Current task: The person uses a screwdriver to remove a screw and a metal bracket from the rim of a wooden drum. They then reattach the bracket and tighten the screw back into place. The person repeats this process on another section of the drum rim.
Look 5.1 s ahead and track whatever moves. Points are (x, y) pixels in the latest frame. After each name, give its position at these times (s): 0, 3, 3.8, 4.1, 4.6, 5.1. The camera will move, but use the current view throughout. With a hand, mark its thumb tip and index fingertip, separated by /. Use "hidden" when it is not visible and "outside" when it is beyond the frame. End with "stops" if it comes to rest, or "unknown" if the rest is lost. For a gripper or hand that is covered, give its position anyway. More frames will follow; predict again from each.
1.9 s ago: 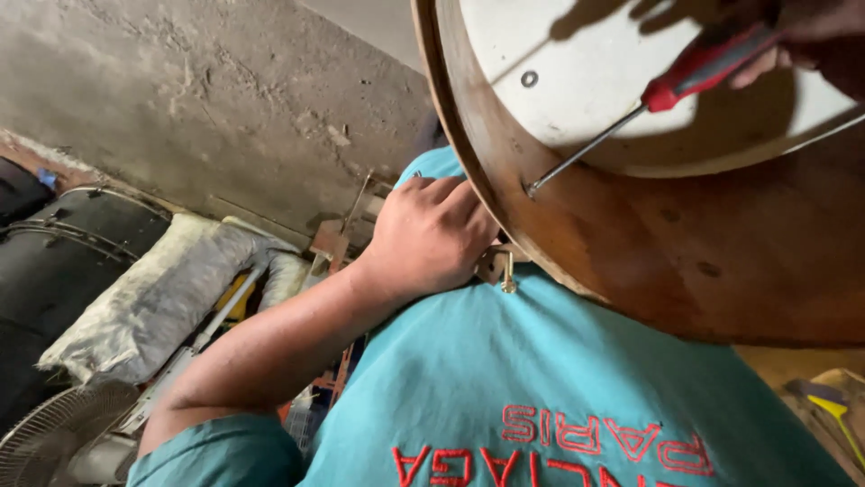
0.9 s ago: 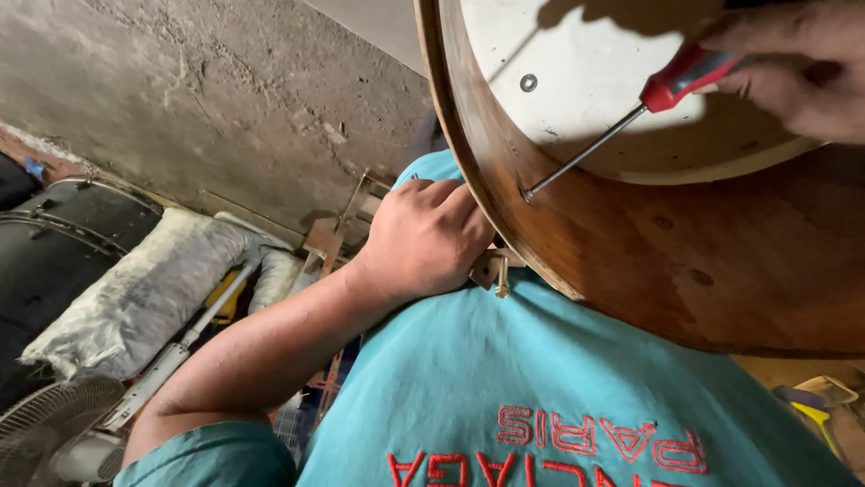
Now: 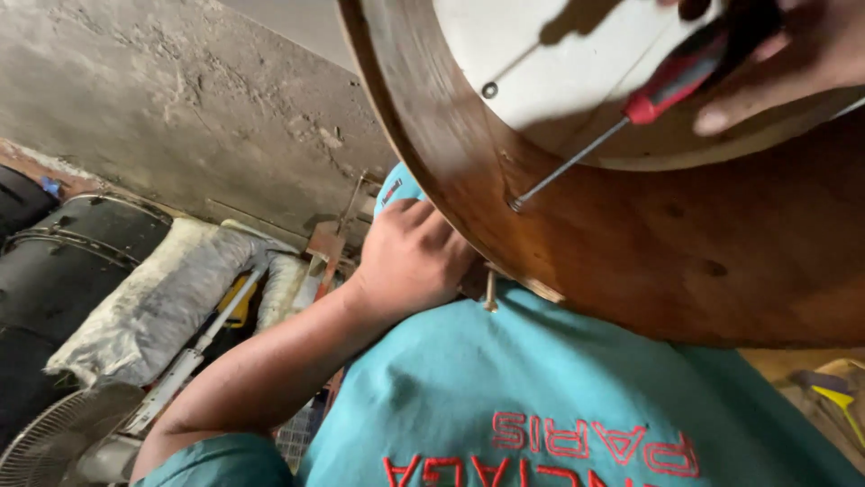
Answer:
red and black screwdriver: (649, 104) hidden (666, 72) (661, 80) (659, 97) (663, 82)
wooden drum shell: (642, 149) (671, 147) (680, 146) (672, 149) (666, 151) (682, 141)
left hand: (463, 230)/(453, 250) (471, 232)/(471, 238) (488, 231)/(484, 225) (483, 231)/(473, 232) (483, 229)/(471, 234) (493, 232)/(478, 226)

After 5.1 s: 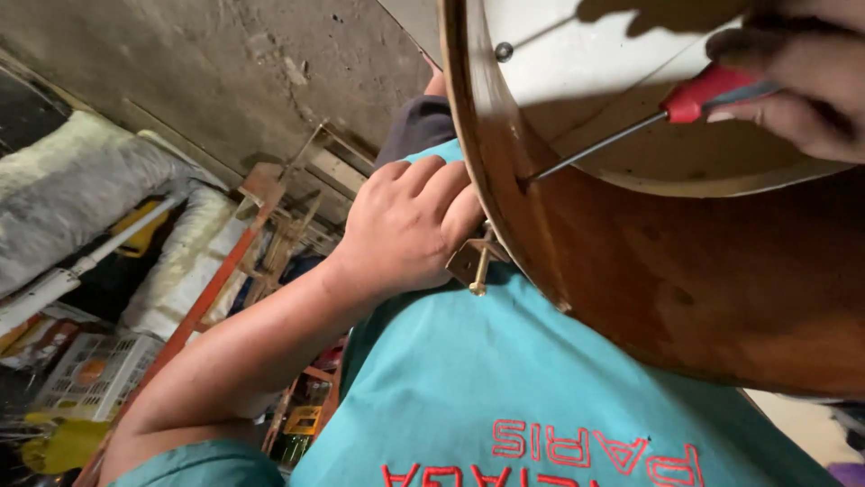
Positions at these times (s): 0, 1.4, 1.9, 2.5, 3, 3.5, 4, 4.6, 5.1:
red and black screwdriver: (684, 104) hidden hidden hidden outside (747, 7) stops
wooden drum shell: (683, 169) (683, 167) (680, 173) (743, 154) (858, 86) outside outside outside outside
metal bracket with brass bolt: (476, 262) (479, 257) (473, 264) (482, 311) (472, 327) (490, 320) (471, 364) (447, 335) (432, 355)
small metal screw: (523, 183) hidden hidden (521, 206) hidden hidden hidden hidden hidden
left hand: (486, 211)/(468, 201) (484, 203)/(469, 206) (479, 208)/(466, 212) (492, 234)/(478, 218) (495, 247)/(478, 196) (506, 226)/(486, 211) (455, 243)/(448, 183) (480, 148)/(550, 155) (472, 168)/(540, 172)

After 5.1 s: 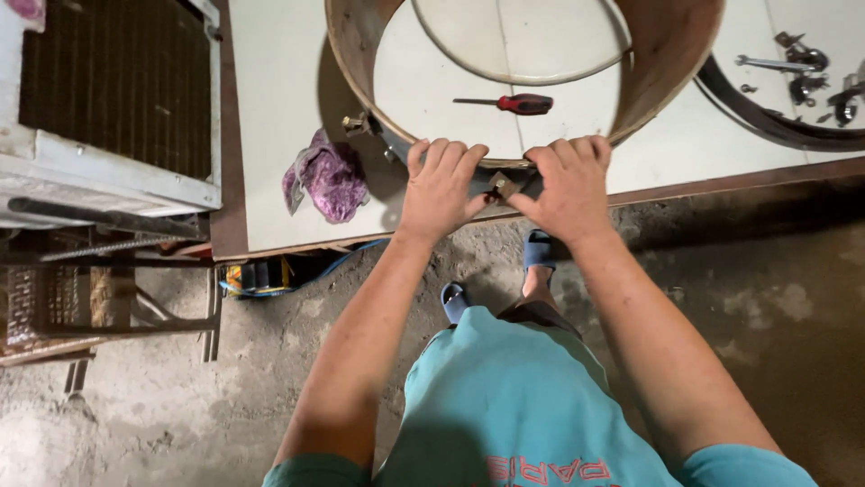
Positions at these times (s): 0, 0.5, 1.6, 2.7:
wooden drum shell: (522, 54) (516, 52) (538, 38) (538, 38)
left hand: (486, 195)/(483, 149) (487, 185)/(479, 156) (371, 141)/(349, 128) (329, 100)/(328, 89)
right hand: (507, 185)/(531, 158) (509, 174)/(532, 158) (569, 313)/(572, 317) (637, 293)/(624, 272)

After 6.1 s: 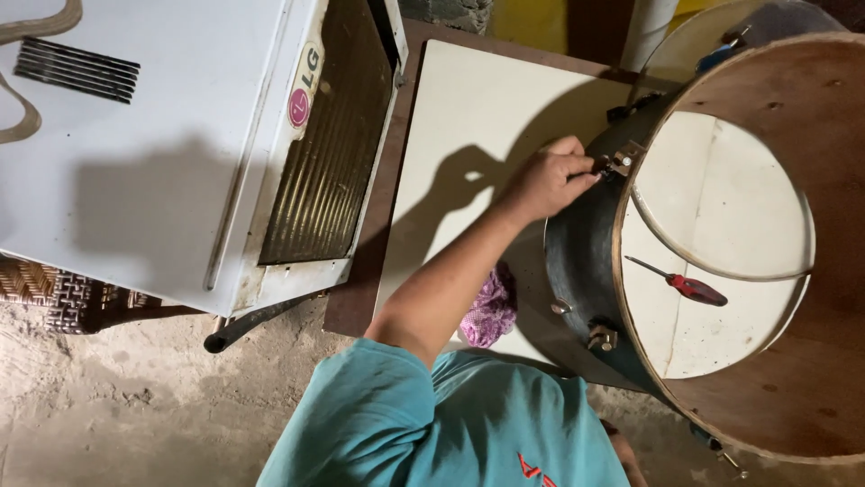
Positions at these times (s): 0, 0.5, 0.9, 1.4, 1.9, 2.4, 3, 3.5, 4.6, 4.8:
metal bracket with bolt: (622, 161) (625, 163) (604, 161) (598, 140) (617, 144) (634, 147) (630, 148) (627, 147) (663, 151) (666, 151)
small metal screw: hidden hidden hidden hidden hidden (624, 182) (604, 172) (594, 171) (607, 171) (609, 171)
left hand: (593, 180)/(592, 173) (588, 199)/(595, 173) (584, 208)/(586, 169) (579, 185)/(589, 161) (594, 265)/(582, 157) (651, 256)/(625, 142) (639, 254)/(627, 154) (628, 253)/(620, 148) (674, 246)/(656, 153) (676, 246)/(656, 155)

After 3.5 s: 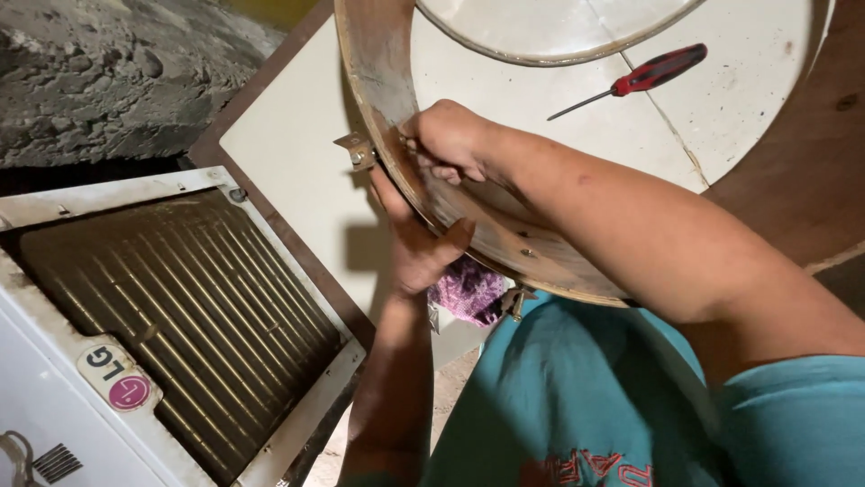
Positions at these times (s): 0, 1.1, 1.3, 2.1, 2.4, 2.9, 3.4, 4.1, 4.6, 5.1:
left hand: (474, 219)/(365, 141) (471, 215)/(375, 135) (468, 219)/(379, 135) (470, 221)/(381, 134) (468, 220)/(378, 138) (471, 222)/(381, 135) (472, 220)/(383, 132) (470, 222)/(379, 135) (469, 220)/(382, 135) (467, 221)/(390, 140)
right hand: (407, 140)/(420, 160) (401, 136)/(415, 146) (404, 128)/(418, 156) (400, 121)/(420, 159) (400, 134)/(409, 149) (396, 133)/(412, 151) (403, 119)/(423, 151) (408, 142)/(410, 140) (408, 132)/(414, 145) (394, 134)/(417, 161)

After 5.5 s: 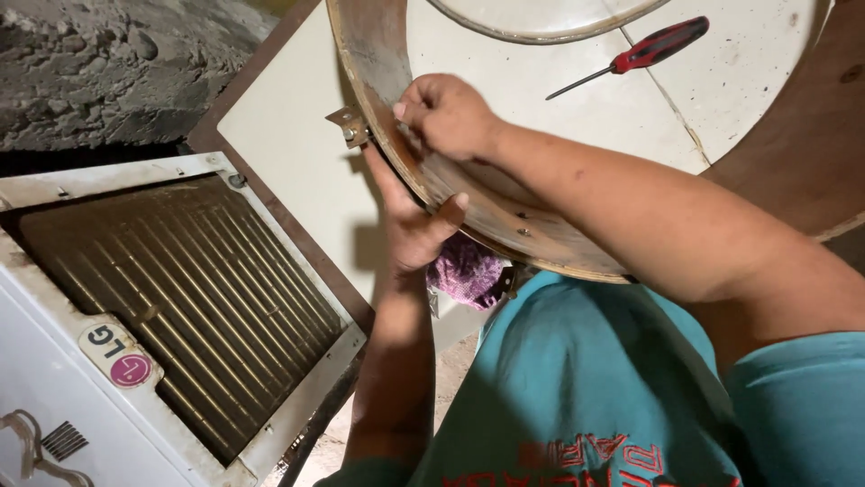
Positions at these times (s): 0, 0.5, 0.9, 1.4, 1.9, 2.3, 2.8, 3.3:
red and black screwdriver: (623, 64) (623, 64) (623, 64) (623, 64) (623, 64) (623, 64) (623, 64) (609, 44)
left hand: (465, 196)/(378, 112) (467, 194)/(375, 116) (466, 203)/(373, 120) (418, 216)/(346, 143) (437, 218)/(370, 136) (444, 221)/(366, 140) (439, 218)/(364, 140) (455, 200)/(367, 131)
right hand: (391, 107)/(409, 131) (401, 111)/(407, 127) (410, 110)/(400, 111) (415, 111)/(403, 109) (399, 112)/(402, 117) (397, 107)/(405, 117) (407, 58)/(441, 94) (643, 72)/(633, 53)

